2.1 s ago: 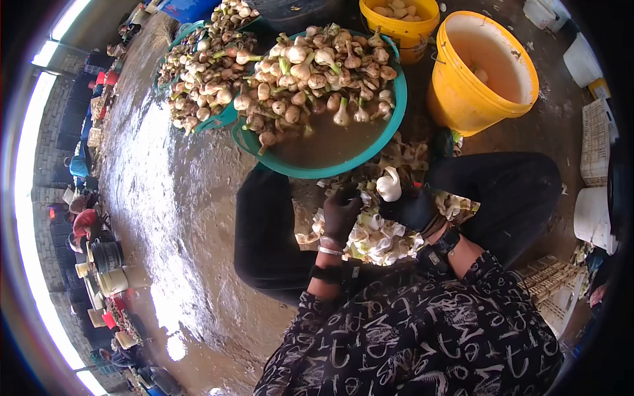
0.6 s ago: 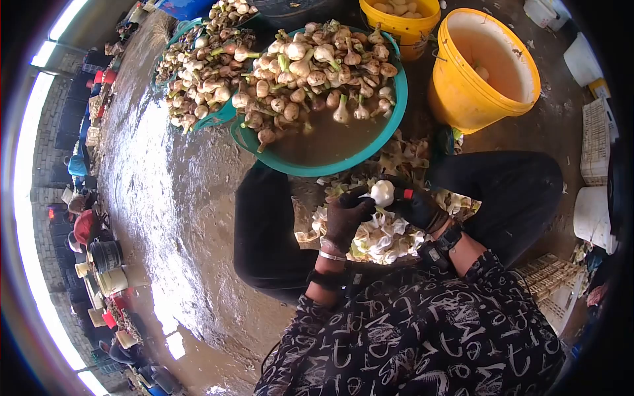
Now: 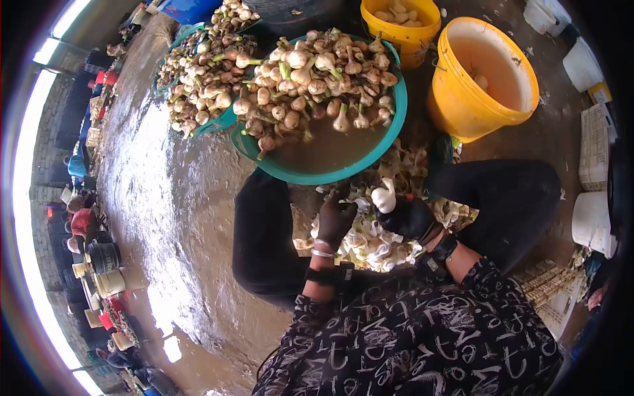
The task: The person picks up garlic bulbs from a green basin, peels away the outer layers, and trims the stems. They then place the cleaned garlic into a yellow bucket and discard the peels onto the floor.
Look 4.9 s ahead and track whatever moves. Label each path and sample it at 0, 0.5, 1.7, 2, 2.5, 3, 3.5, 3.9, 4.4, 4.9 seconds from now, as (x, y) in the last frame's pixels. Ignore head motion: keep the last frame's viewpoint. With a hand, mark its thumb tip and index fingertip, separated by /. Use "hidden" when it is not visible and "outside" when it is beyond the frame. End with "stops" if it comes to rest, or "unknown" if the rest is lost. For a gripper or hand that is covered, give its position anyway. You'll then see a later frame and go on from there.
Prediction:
small knife with red band: (409, 198) (415, 146) (398, 196) (396, 224) (413, 182) (422, 173) (425, 156) (401, 176) (394, 196) (403, 194)
garlic bulb: (383, 198) (393, 148) hidden hidden hidden hidden hidden hidden hidden hidden
garlic bulb: hidden hidden (377, 198) (392, 213) (394, 190) (398, 182) (469, 48) hidden hidden hidden
garlic bulb: hidden hidden hidden hidden hidden hidden (329, 124) (377, 181) (377, 199) (375, 199)
left hand: (355, 200)/(350, 189) (350, 124)/(334, 114) (385, 207)/(367, 172) (378, 215)/(375, 205) (384, 228)/(382, 224) (357, 220)/(352, 210) (341, 128)/(340, 125) (387, 193)/(378, 164) (391, 215)/(373, 176) (390, 210)/(374, 186)
right hand: (403, 192)/(380, 194) (410, 128)/(388, 130) (392, 187)/(381, 189) (389, 221)/(389, 200) (408, 175)/(395, 179) (418, 167)/(404, 175) (420, 143)/(406, 145) (387, 176)/(377, 173) (388, 184)/(390, 182) (392, 190)/(392, 197)

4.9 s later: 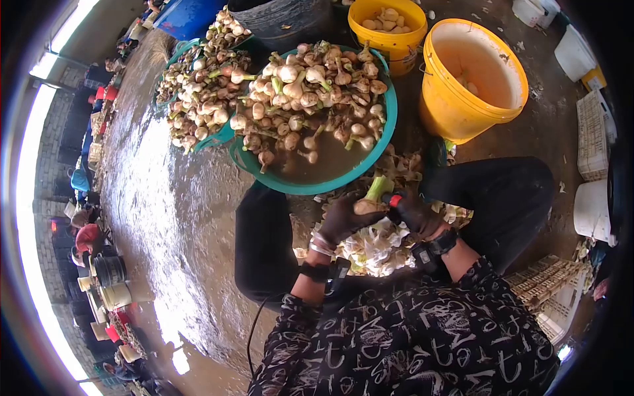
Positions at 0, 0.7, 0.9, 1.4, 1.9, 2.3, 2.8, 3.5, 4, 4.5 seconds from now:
small knife with red band: (394, 200) (393, 198) (396, 211) (413, 178) (401, 176) (392, 175) (395, 185) (384, 203) (375, 220) (376, 212)
garlic bulb: (367, 206) (387, 205) (375, 203) (389, 186) (418, 133) hidden hidden hidden hidden hidden
garlic bulb: (312, 156) (312, 156) (312, 156) (312, 156) (312, 156) (343, 152) (367, 182) (366, 211) (345, 207) (345, 194)
left hand: (382, 216)/(366, 194) (371, 205)/(370, 199) (357, 209)/(354, 190) (350, 231)/(346, 217) (326, 175)/(313, 166) (354, 173)/(345, 167) (376, 201)/(364, 179) (372, 211)/(368, 195) (353, 207)/(356, 203) (355, 208)/(355, 205)
right hand: (383, 196)/(383, 203) (383, 195)/(375, 191) (383, 211)/(373, 183) (408, 171)/(397, 173) (448, 128)/(420, 122) (384, 166)/(385, 167) (384, 178)/(377, 186) (380, 193)/(374, 191) (377, 209)/(364, 196) (366, 206)/(362, 194)

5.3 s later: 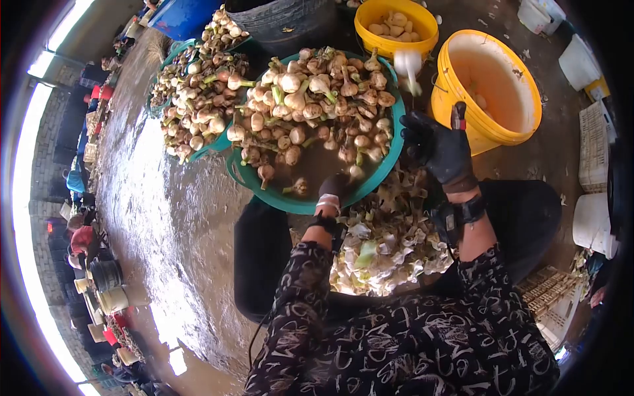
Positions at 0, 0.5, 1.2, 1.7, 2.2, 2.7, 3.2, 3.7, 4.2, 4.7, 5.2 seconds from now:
small knife with red band: (460, 121) (393, 212) (404, 224) (391, 249) (405, 215) (399, 221) (405, 213) (406, 217) (418, 201) (427, 196) (411, 208)
garlic bulb: (355, 173) (374, 222) (392, 243) (377, 238) (386, 229) (377, 234) (385, 247) (381, 237) (403, 224) (407, 219) (407, 237)
left hand: (357, 177)/(348, 176) (387, 228)/(376, 203) (397, 250)/(382, 219) (365, 234)/(364, 221) (392, 251)/(379, 219) (382, 226)/(372, 209) (388, 246)/(383, 234) (380, 234)/(379, 222) (347, 271)/(338, 269) (368, 239)/(358, 220) (395, 232)/(393, 225)
right hand: (442, 105)/(417, 109) (384, 209)/(379, 205) (401, 215)/(382, 223) (386, 241)/(374, 218) (396, 204)/(396, 207) (390, 214)/(390, 220) (401, 209)/(395, 209) (397, 214)/(392, 211) (413, 192)/(407, 197) (419, 190)/(413, 195) (401, 209)/(398, 212)

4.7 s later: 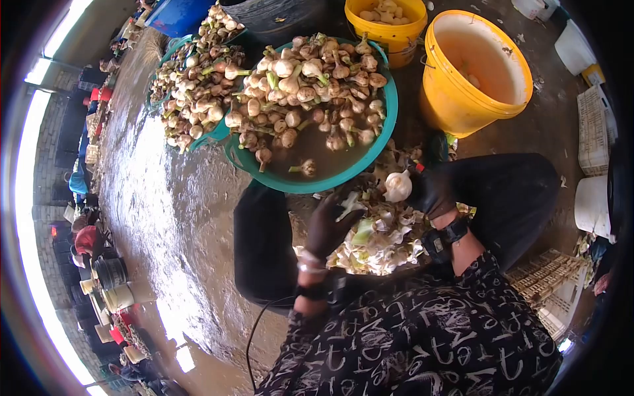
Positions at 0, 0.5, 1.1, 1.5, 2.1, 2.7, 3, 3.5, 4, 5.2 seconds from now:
small knife with red band: (419, 167) (404, 181) (409, 176) (420, 159) (400, 162) (400, 180) (395, 184) (383, 215) (413, 170) (402, 175)
garlic bulb: (397, 186) (397, 202) (389, 186) (392, 167) hidden hidden hidden hidden hidden hidden
garlic bulb: hidden hidden hidden hidden (356, 146) (371, 187) (379, 196) (363, 191) (395, 178) (381, 176)
left hand: (361, 211)/(351, 192) (388, 203)/(386, 196) (386, 198)/(382, 198) (369, 216)/(365, 197) (367, 150)/(360, 139) (385, 202)/(379, 180) (381, 199)/(369, 175) (357, 198)/(349, 187) (325, 253)/(338, 235) (351, 205)/(354, 193)
right hand: (411, 161)/(405, 167) (394, 181)/(391, 185) (386, 197)/(385, 178) (421, 148)/(404, 150) (393, 154)/(394, 154) (391, 176)/(382, 182) (391, 169)/(382, 189) (382, 207)/(374, 179) (407, 165)/(393, 167) (397, 170)/(383, 175)

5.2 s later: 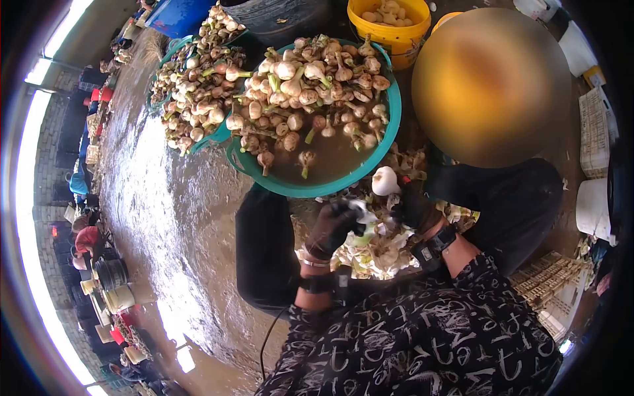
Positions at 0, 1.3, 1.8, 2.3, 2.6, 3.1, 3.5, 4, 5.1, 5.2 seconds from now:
small knife with red band: (406, 180) (384, 202) (395, 198) (410, 182) (411, 181) (404, 189) (396, 199) (408, 186) (396, 201) (398, 198)
garlic bulb: hidden (369, 207) (381, 212) (392, 190) (391, 195) (382, 198) (378, 194) (381, 194) (369, 193) (369, 194)
left hand: (355, 211)/(358, 198) (383, 217)/(366, 189) (381, 216)/(368, 190) (371, 225)/(374, 218) (390, 241)/(385, 213) (374, 203)/(371, 191) (373, 203)/(368, 196) (354, 202)/(346, 195) (379, 215)/(373, 197) (375, 207)/(374, 196)
right hand: (400, 175)/(387, 180) (377, 193)/(387, 196) (387, 193)/(376, 199) (399, 184)/(385, 178) (408, 175)/(388, 179) (395, 181)/(396, 200) (389, 186)/(394, 197) (404, 181)/(389, 187) (390, 188)/(381, 182) (388, 191)/(380, 187)

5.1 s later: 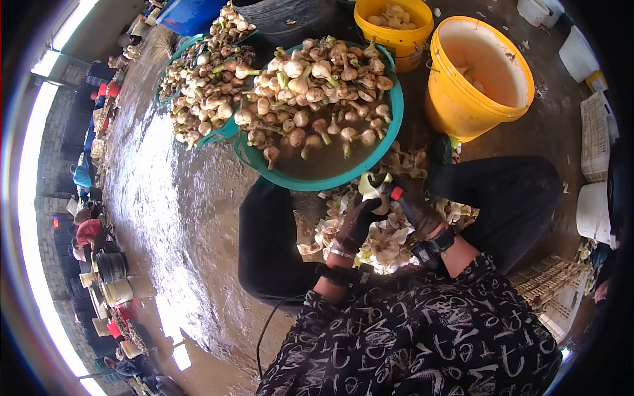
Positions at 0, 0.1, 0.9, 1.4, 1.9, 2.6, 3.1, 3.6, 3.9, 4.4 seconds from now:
small knife with red band: (396, 193) (398, 189) (415, 172) (415, 157) (386, 192) (402, 198) (392, 227) (389, 228) (408, 187) hidden
garlic bulb: (371, 185) (371, 185) (397, 186) (467, 49) hidden hidden hidden hidden hidden hidden
garlic bulb: hidden hidden hidden hidden (367, 196) (365, 211) (392, 216) (374, 210) (389, 194) (414, 138)
left hand: (380, 206)/(374, 189) (376, 198)/(375, 188) (341, 196)/(335, 182) (358, 144)/(355, 143) (378, 210)/(366, 185) (383, 213)/(366, 199) (376, 224)/(380, 219) (366, 214)/(369, 210) (372, 231)/(372, 224) (332, 167)/(315, 164)
right hand: (391, 180)/(382, 174) (389, 182)/(381, 179) (406, 168)/(391, 171) (412, 144)/(403, 145) (377, 179)/(379, 181) (394, 193)/(373, 210) (388, 225)/(385, 208) (388, 220)/(379, 204) (399, 180)/(399, 186) (438, 139)/(417, 136)

